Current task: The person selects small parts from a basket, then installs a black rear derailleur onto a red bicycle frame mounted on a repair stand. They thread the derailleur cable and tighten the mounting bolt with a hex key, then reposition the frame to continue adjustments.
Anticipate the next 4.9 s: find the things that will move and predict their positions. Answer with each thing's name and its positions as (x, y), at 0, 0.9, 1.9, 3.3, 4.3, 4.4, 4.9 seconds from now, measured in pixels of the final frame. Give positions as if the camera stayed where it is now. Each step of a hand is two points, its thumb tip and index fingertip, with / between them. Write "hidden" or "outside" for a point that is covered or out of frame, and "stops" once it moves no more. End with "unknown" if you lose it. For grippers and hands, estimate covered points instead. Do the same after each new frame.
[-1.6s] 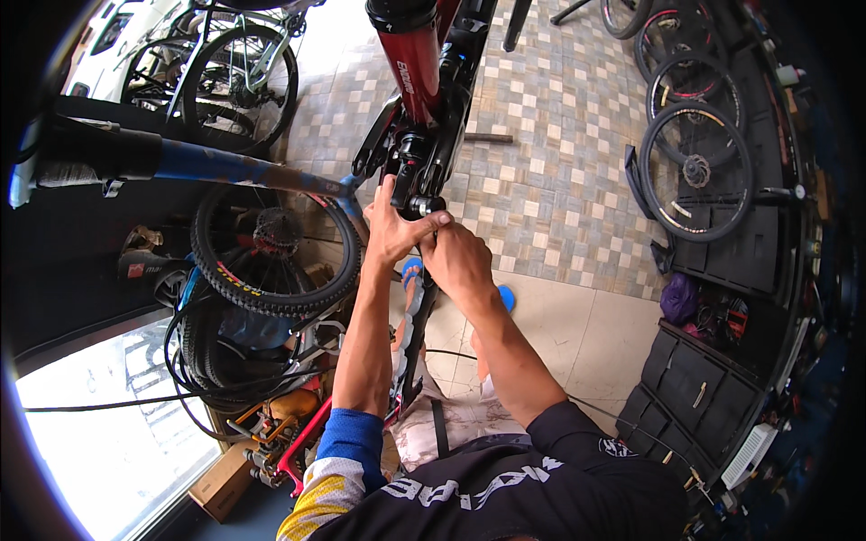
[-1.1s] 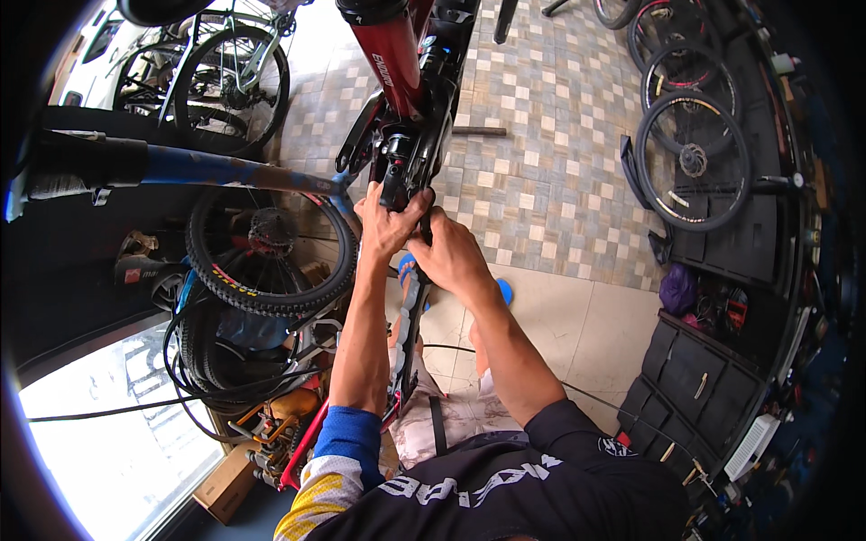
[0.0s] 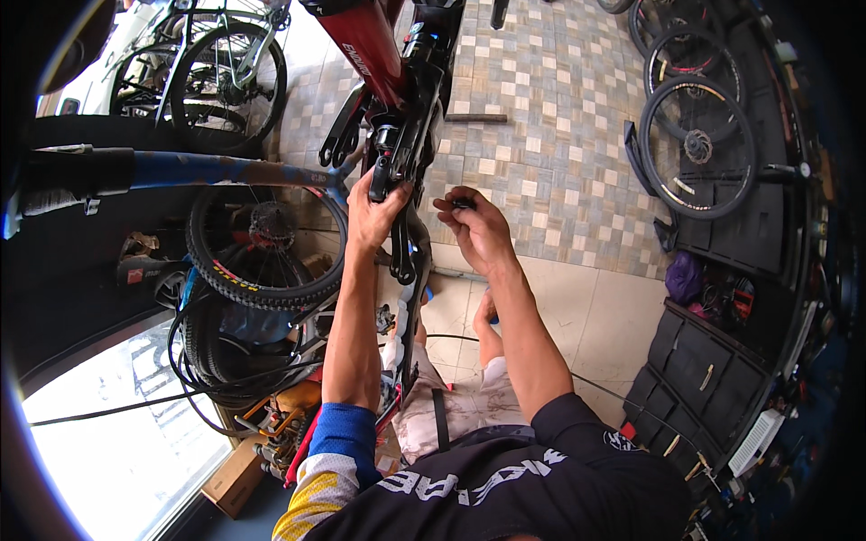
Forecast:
black suspension link: (402, 254) (402, 254) (402, 254) (402, 254) (409, 224) (417, 207) (432, 174)
small black pivot bolt: (463, 204) hidden hidden (432, 214) hidden hidden hidden
left hand: (406, 186)/(400, 177) (404, 186)/(397, 180) (406, 190)/(397, 179) (401, 193)/(396, 186) (405, 189)/(391, 182) (402, 189)/(382, 174) (391, 190)/(384, 182)
right hand: (456, 205)/(452, 194) (426, 155)/(429, 155) (432, 150)/(422, 161) (461, 189)/(421, 188) (396, 238)/(398, 217) (405, 230)/(404, 212) (401, 185)/(402, 186)

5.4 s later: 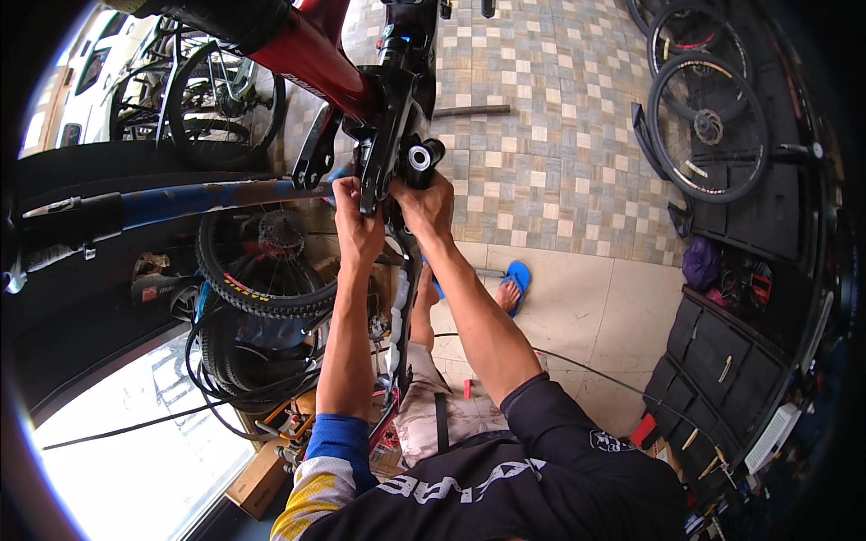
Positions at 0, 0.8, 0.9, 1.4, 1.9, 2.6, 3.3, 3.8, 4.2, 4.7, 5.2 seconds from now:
left hand: (373, 194)/(359, 183) (370, 175)/(365, 158) (369, 174)/(362, 159) (364, 171)/(363, 148) (375, 178)/(377, 153) (381, 170)/(383, 161) (375, 167)/(381, 159) (370, 165)/(380, 157) (353, 161)/(374, 155) (357, 165)/(371, 158) (358, 162)/(359, 156)

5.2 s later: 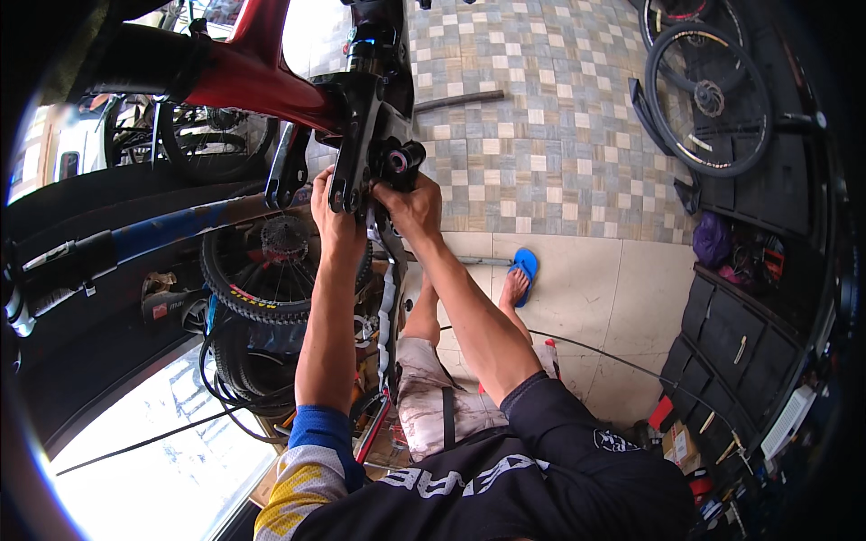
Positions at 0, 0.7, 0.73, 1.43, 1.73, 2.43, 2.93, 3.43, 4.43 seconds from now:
black suspension link: (401, 165) (403, 170) (403, 171) (431, 175) (441, 171) (408, 426) (374, 455) (370, 454) (422, 295)
red bicycle frame rear triangle: (387, 322) (385, 323) (384, 324) (384, 351) (354, 373) (364, 399) (379, 399) (357, 442) (378, 338)
left hand: (339, 168)/(341, 161) (333, 283)/(350, 293) (336, 289)/(349, 301) (352, 291)/(355, 304) (342, 284)/(348, 299) (347, 272)/(357, 288) (356, 261)/(364, 275) (363, 274)/(372, 270) (338, 276)/(372, 289)
right hand: (376, 183)/(382, 175) (378, 185)/(385, 180) (378, 185)/(385, 181) (409, 158)/(415, 156) (412, 156)/(427, 154) (392, 429)/(397, 433) (358, 455)/(366, 459) (352, 452)/(355, 444) (401, 283)/(406, 296)

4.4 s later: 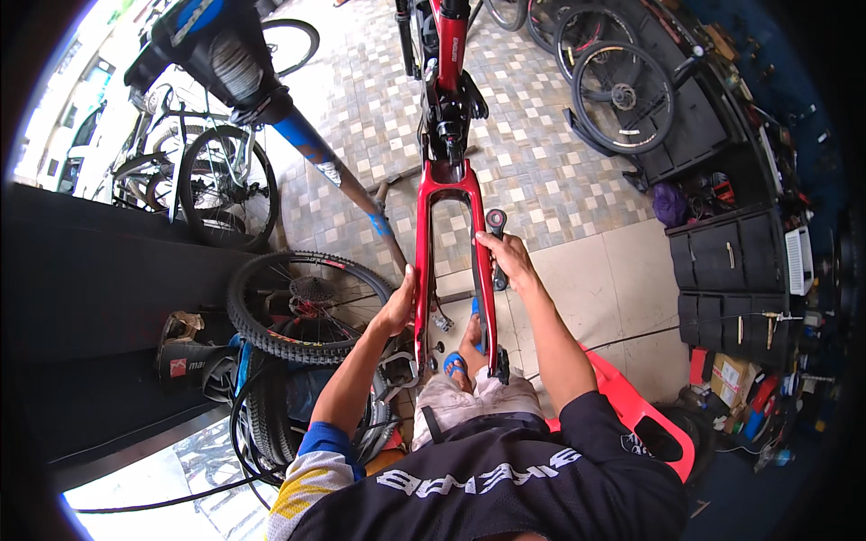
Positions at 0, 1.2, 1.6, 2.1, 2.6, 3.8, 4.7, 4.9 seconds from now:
black suspension link: (497, 241) (492, 238) (503, 225) (478, 222) (454, 214) (444, 164) (462, 152) (464, 150)
red bicycle frame rear triangle: (482, 264) (472, 261) (469, 264) (470, 278) (469, 240) stops
left hand: (408, 267)/(433, 286) (431, 300)/(423, 291) (407, 287)/(421, 289) (395, 279)/(418, 287) (469, 222)/(444, 196) (429, 146)/(423, 151) (456, 156)/(450, 164) (462, 159)/(448, 161)
right hand: (479, 234)/(482, 250) (480, 244)/(485, 250) (498, 228)/(493, 238) (487, 223)/(465, 230) (461, 248)/(465, 212) (459, 142)/(456, 146) (470, 137)/(463, 148) (471, 136)/(465, 149)

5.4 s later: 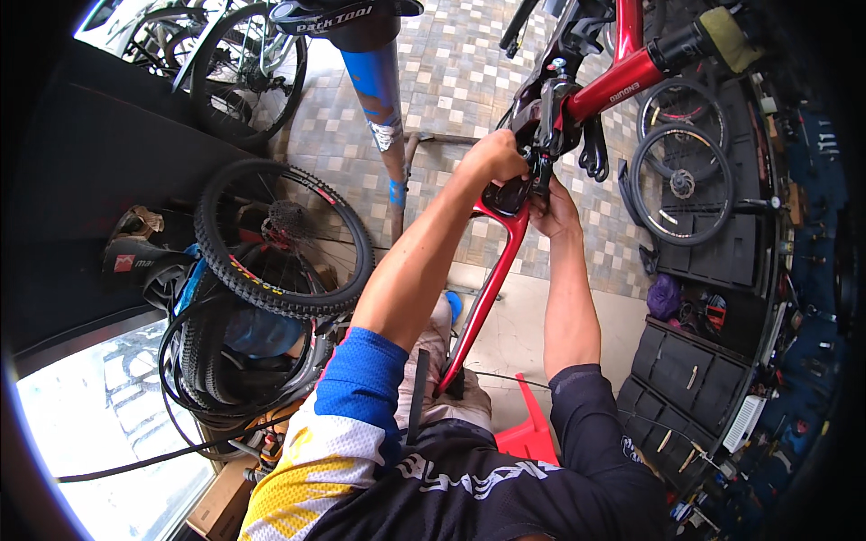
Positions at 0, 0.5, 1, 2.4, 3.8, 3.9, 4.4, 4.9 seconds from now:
black suspension link: (537, 176) (540, 174) (554, 169) (550, 170) (537, 173) stops
left hand: (527, 175)/(514, 168) (526, 193)/(510, 146) (534, 191)/(515, 154) (533, 188)/(516, 162) (498, 199)/(503, 181) (502, 200)/(504, 187) (508, 152)/(497, 148) (500, 148)/(490, 144)
right hand: (550, 163)/(534, 169) (551, 168)/(537, 170) (552, 166)/(545, 167) (542, 165)/(541, 172) (516, 197)/(530, 176) (517, 197)/(531, 175) (505, 253)/(528, 231) (498, 257)/(523, 234)

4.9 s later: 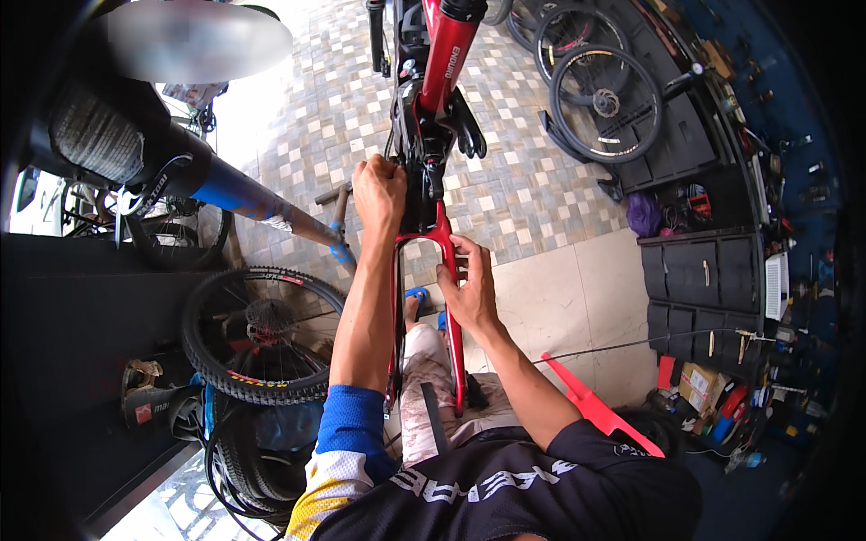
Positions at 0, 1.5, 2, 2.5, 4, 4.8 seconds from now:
left hand: (400, 171)/(389, 172) (386, 164)/(380, 159) (398, 166)/(386, 167) (396, 167)/(378, 155) (396, 165)/(379, 171) (396, 169)/(382, 177)
right hand: (443, 270)/(455, 239) (442, 267)/(455, 238) (443, 267)/(455, 238) (443, 266)/(455, 238) (429, 357)/(464, 311) (452, 365)/(459, 322)

